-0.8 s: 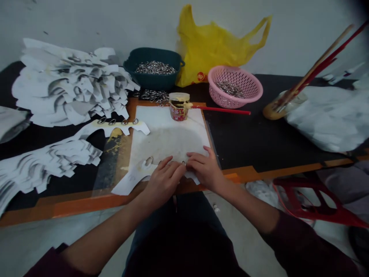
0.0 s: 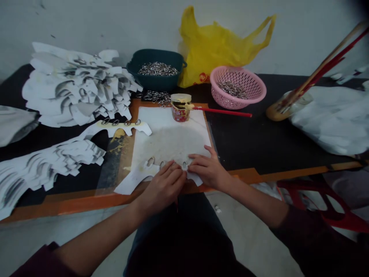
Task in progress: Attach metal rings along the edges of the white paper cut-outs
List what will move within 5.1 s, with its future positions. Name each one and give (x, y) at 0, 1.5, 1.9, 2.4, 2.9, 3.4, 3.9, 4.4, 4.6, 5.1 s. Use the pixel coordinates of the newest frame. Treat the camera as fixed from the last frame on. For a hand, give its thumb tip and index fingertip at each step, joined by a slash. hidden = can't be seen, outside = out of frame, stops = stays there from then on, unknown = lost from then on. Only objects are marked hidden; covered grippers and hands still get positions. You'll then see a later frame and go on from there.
white paper cut-out with metal rings: (159, 169) (159, 169) (159, 169) (159, 169) (159, 169) (159, 170) (154, 184) (157, 182) (157, 182) (157, 187)
left hand: (182, 183)/(188, 176) (185, 189)/(186, 179) (186, 191)/(187, 180) (186, 192)/(189, 180) (183, 192)/(185, 185) (175, 211)/(177, 200) (173, 191)/(170, 185) (180, 196)/(174, 184) (180, 196)/(172, 183) (177, 197)/(176, 192)
right hand: (196, 169)/(189, 172) (196, 175)/(188, 175) (200, 173)/(190, 171) (197, 177)/(189, 175) (196, 173)/(191, 170) (185, 171)/(190, 170) (180, 196)/(183, 191) (183, 188)/(185, 188) (187, 187)/(184, 190) (185, 195)/(186, 195)

